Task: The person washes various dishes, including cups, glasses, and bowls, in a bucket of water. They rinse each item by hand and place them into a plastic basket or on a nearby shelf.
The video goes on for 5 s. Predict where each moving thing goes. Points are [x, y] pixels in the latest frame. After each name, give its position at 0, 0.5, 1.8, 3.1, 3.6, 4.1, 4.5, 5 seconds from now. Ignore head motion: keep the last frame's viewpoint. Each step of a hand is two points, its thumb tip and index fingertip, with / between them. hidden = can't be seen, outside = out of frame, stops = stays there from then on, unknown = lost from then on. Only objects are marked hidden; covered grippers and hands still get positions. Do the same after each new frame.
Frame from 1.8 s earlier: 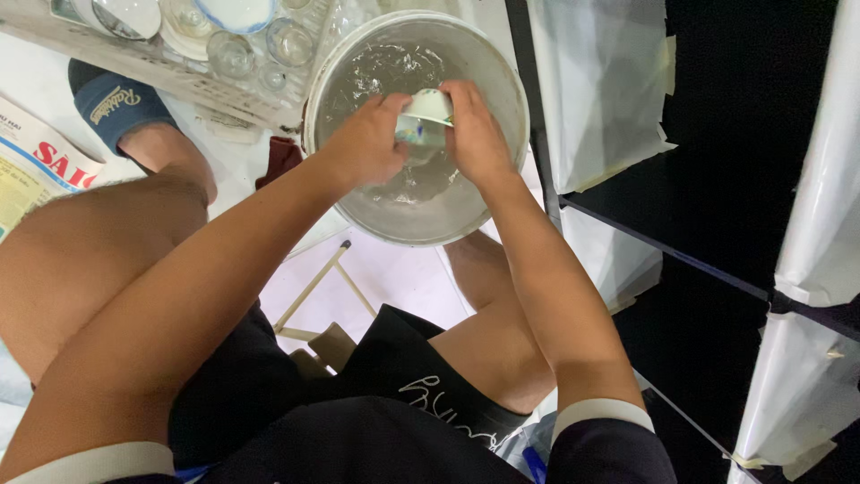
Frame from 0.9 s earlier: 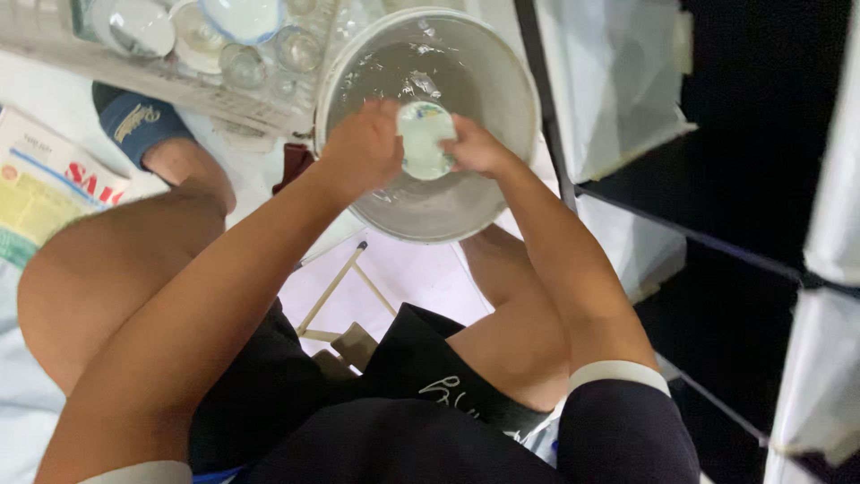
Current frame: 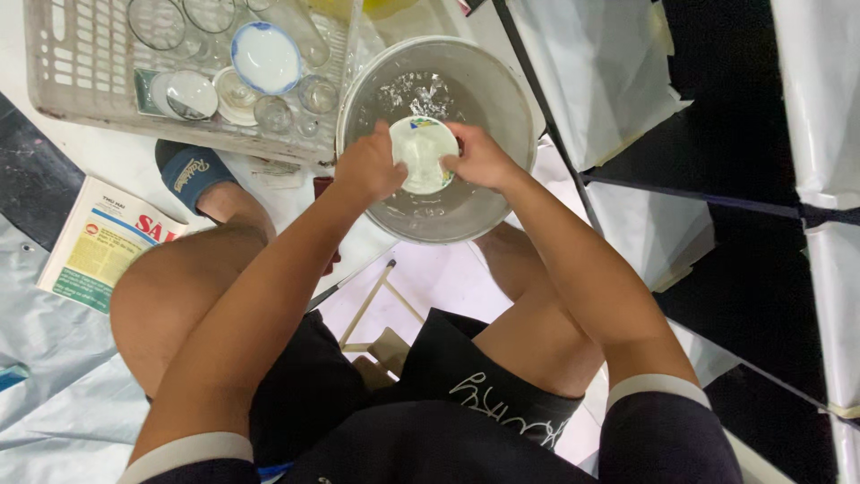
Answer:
white bowl with blue and yellow-green pattern: [422, 155] [418, 136] [422, 133] [175, 113] outside [79, 55] [120, 57] [89, 68]
left hand: [403, 168]/[381, 139] [394, 156]/[385, 128] [371, 162]/[374, 103] [278, 65]/[275, 79] [112, 113]/[110, 126] [157, 113]/[142, 102] [164, 119]/[151, 104] unknown
right hand: [444, 164]/[434, 140] [451, 139]/[428, 106] [486, 129]/[456, 84] [437, 104]/[436, 65] [359, 136]/[355, 85] [329, 150]/[317, 100] [310, 168]/[301, 106] [360, 133]/[343, 98]

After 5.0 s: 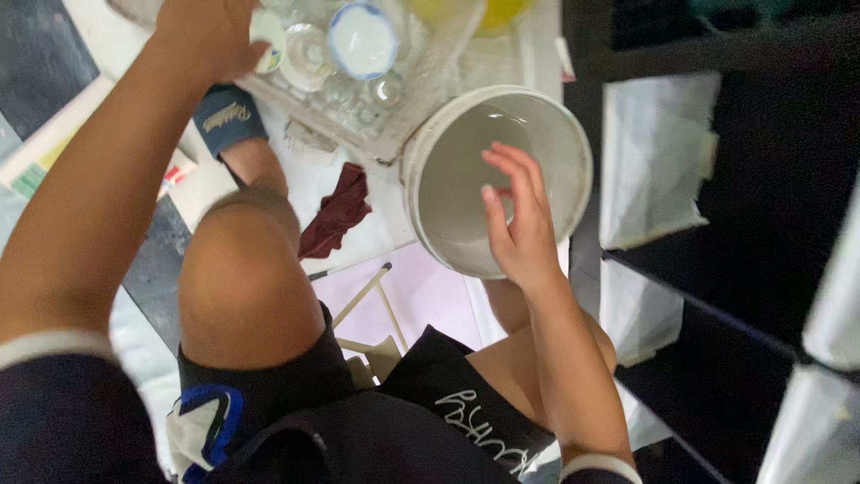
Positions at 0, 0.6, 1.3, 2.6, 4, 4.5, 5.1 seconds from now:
striped ceramic mug: hidden outside outside [550, 288] [473, 172] [513, 199] [475, 195]
right hand: [489, 192]/[489, 156] [518, 249]/[557, 213] outside outside [470, 202]/[508, 170] [508, 231]/[549, 193] [468, 236]/[510, 199]

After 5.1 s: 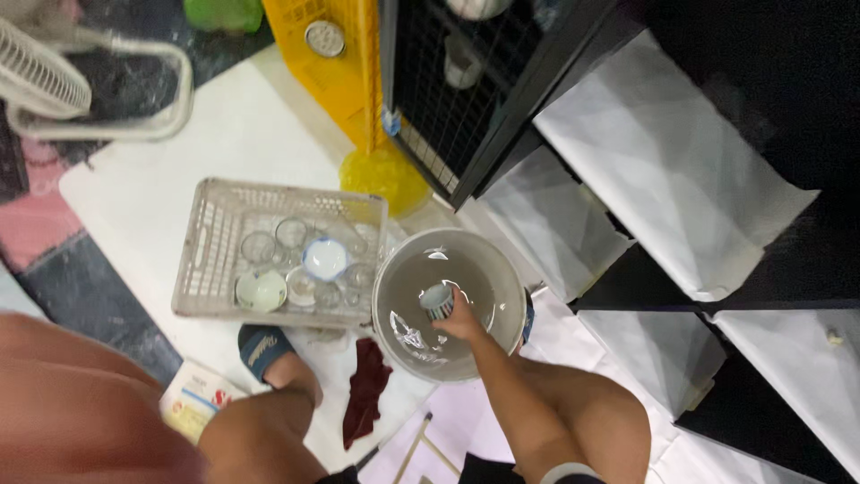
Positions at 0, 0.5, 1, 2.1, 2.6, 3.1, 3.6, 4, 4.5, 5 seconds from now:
striped ceramic mug: [438, 301] [444, 291] [435, 284] [428, 277] [432, 278] [434, 274] [420, 291] [421, 293] [429, 289] [449, 259]
left hand: [197, 440]/[178, 402] [446, 314]/[444, 300] [413, 310]/[414, 279] [441, 315]/[428, 260] [434, 313]/[430, 263] [433, 308]/[426, 260] [418, 326]/[411, 287] [424, 327]/[402, 296] [431, 316]/[417, 286] [446, 298]/[437, 247]
right hand: [431, 327]/[450, 285] [433, 315]/[454, 286] [427, 318]/[434, 275] [467, 316]/[436, 275] [450, 326]/[427, 302] [445, 328]/[421, 292] [465, 297]/[440, 269] [454, 296]/[433, 271] [463, 294]/[449, 269] [468, 284]/[444, 269]

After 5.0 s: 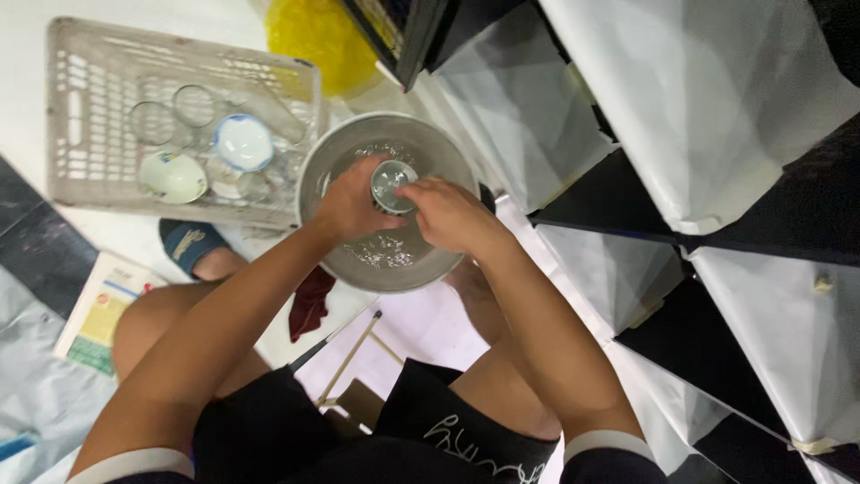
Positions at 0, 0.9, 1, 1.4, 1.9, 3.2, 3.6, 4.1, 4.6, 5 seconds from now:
striped ceramic mug: [394, 187] [365, 200] [364, 201] [364, 195] [356, 193] [372, 196] [377, 200] [382, 192] [375, 198] [372, 189]
left hand: [398, 224]/[389, 160] [363, 234]/[360, 173] [364, 233]/[359, 171] [359, 234]/[360, 168] [365, 232]/[348, 171] [383, 222]/[353, 178] [389, 217]/[368, 184] [385, 225]/[379, 172] [372, 230]/[365, 173] [374, 223]/[361, 164]
right hand: [423, 211]/[396, 191] [339, 247]/[360, 233] [343, 243]/[367, 229] [331, 245]/[361, 231] [363, 196]/[364, 182] [399, 210]/[391, 179] [402, 215]/[394, 184] [416, 211]/[386, 195] [381, 243]/[359, 220] [380, 230]/[354, 210]

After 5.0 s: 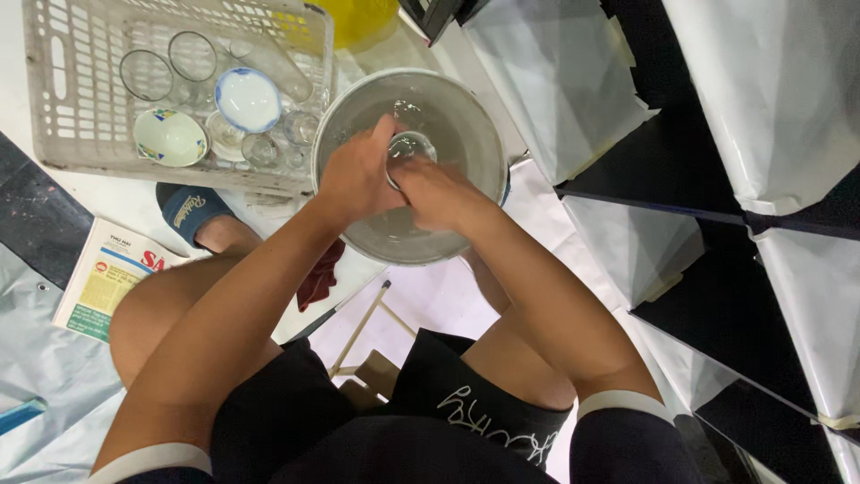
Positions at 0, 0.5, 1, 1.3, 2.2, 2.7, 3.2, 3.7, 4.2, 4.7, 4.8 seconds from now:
striped ceramic mug: [410, 159] [397, 170] [393, 178] [393, 180] [247, 150] [149, 157] [169, 146] [151, 138] [130, 215] stops
left hand: [411, 195]/[401, 131] [388, 203]/[394, 144] [381, 189]/[391, 162] [387, 191]/[400, 169] [278, 178]/[231, 115] [182, 176]/[117, 145] [195, 166]/[131, 134] [167, 163]/[116, 127] [306, 188]/[325, 155] [464, 280]/[481, 249] [534, 346]/[554, 315]
right hand: [416, 203]/[389, 181] [442, 182]/[414, 169] [443, 177]/[415, 159] [438, 162]/[428, 143] [333, 171]/[316, 131] [296, 228]/[261, 192] [296, 217]/[268, 183] [348, 198]/[343, 182] [413, 237]/[395, 194] [596, 274]/[668, 215] [733, 336]/[854, 287]

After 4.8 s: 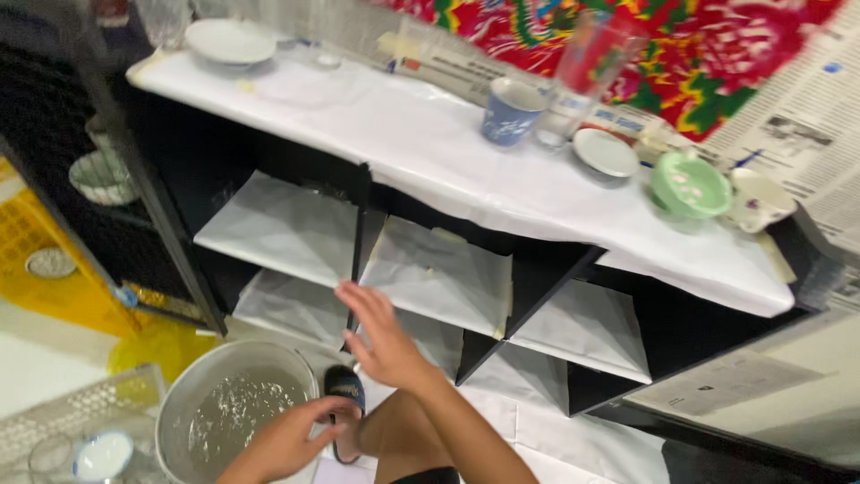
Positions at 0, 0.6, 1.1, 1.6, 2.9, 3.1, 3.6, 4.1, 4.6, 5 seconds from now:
blue cup with white interior: [511, 112] [511, 112] [511, 112] [511, 112] [423, 246] [281, 425] [258, 429] [319, 398] [323, 405] [291, 391]
left hand: [336, 431]/[344, 404] outside outside outside [356, 467]/[346, 418] outside/[216, 416] [271, 454]/[230, 402] [281, 421]/[268, 385] [286, 425]/[272, 386] [298, 407]/[268, 372]
right hand: [347, 341]/[336, 295] outside/[746, 322] outside/[461, 395] [504, 397]/[445, 320] [429, 299]/[431, 275] [302, 458]/[291, 436] [277, 415]/[268, 403] [318, 402]/[323, 377] [326, 399]/[314, 390] [309, 389]/[298, 382]

